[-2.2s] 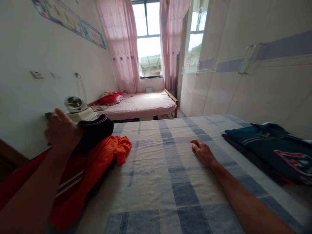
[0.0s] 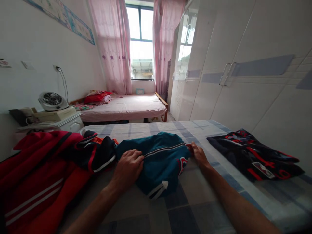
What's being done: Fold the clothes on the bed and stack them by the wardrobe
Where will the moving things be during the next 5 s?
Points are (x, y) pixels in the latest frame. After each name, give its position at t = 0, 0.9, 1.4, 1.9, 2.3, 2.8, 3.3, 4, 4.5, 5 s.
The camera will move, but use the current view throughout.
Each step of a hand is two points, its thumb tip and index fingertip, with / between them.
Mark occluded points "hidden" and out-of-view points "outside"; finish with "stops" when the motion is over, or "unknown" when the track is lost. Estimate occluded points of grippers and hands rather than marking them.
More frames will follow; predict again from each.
teal varsity jacket: (156, 159) (159, 151) (134, 157) (42, 131) (38, 156) (43, 161) outside stops
black and red patterned hoodie: (251, 156) (251, 156) (251, 156) (251, 156) (251, 156) (251, 156) (251, 156) (251, 156) (247, 143) (170, 140)
left hand: (145, 161)/(147, 157) (148, 129)/(146, 129) (136, 119)/(132, 122) (36, 109)/(27, 100) (92, 139)/(90, 132) (134, 145)/(133, 140) (132, 144)/(134, 142) (140, 167)/(140, 162) (140, 165)/(139, 161) (136, 162)/(135, 146)
right hand: (190, 142)/(183, 147) (186, 150)/(182, 151) (186, 149)/(182, 149) (185, 150)/(182, 149) (185, 150)/(182, 149) (185, 149)/(182, 149) (186, 149)/(182, 148) (244, 143)/(252, 145) (226, 134)/(228, 134) (174, 108)/(172, 113)

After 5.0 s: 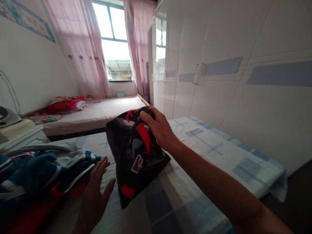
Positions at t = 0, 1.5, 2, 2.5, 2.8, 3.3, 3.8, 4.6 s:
black and red patterned hoodie: (136, 153) (119, 193) (88, 199) (61, 204) (47, 206) (46, 212) stops
left hand: (111, 179)/(107, 161) (110, 145)/(108, 145) unknown
right hand: (144, 113)/(143, 118) (166, 152)/(163, 153) stops

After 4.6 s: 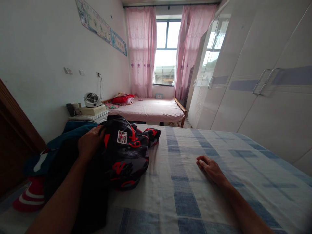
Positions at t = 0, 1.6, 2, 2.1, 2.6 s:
black and red patterned hoodie: (115, 162) (155, 177) (194, 197) (193, 196) (195, 199)
left hand: (106, 129)/(103, 126) (168, 231)/(185, 205) (154, 149)/(156, 144) (148, 153)/(151, 148) (140, 142)/(140, 141)

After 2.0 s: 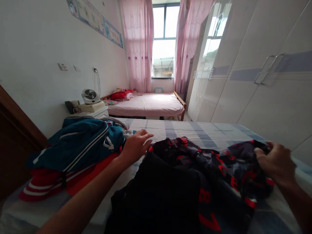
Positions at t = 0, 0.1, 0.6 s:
left hand: (151, 142)/(154, 138) (145, 146)/(149, 142) (139, 136)/(139, 136)
right hand: (255, 146)/(259, 136) (242, 147)/(245, 138) (212, 154)/(210, 152)

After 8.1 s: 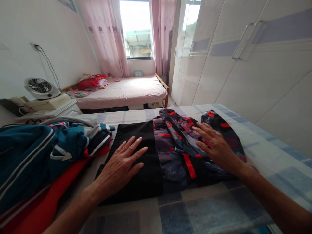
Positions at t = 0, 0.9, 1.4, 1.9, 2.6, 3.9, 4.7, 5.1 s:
black and red patterned hoodie: (168, 156) (168, 156) (173, 148) (176, 148) (166, 156) (163, 160) (164, 158) (166, 162)
left hand: (139, 164)/(145, 149) (137, 144)/(135, 137) (165, 111)/(162, 110) (162, 101)/(162, 96) (131, 171)/(131, 154) (124, 131)/(128, 126) (125, 127)/(128, 124) (114, 146)/(120, 142)
right hand: (197, 142)/(193, 129) (189, 147)/(186, 139) (190, 147)/(186, 138) (201, 140)/(201, 128) (209, 148)/(205, 147) (189, 119)/(188, 117) (185, 117)/(186, 118) (202, 131)/(202, 130)

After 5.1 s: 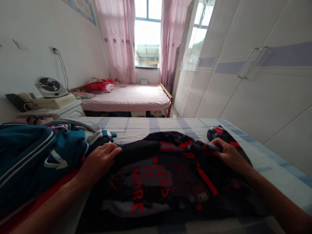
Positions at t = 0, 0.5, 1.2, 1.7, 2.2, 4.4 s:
black and red patterned hoodie: (168, 179) (169, 182) (167, 183) (166, 179) (171, 186) (173, 174)
left hand: (115, 156)/(121, 151) (111, 173)/(123, 166) (113, 162)/(123, 155) (127, 166)/(122, 151) (120, 160)/(123, 153) (136, 182)/(141, 166)
right hand: (210, 148)/(210, 147) (213, 151)/(212, 151) (187, 149)/(183, 145) (159, 137)/(158, 139) (175, 180)/(162, 166) (288, 157)/(274, 155)

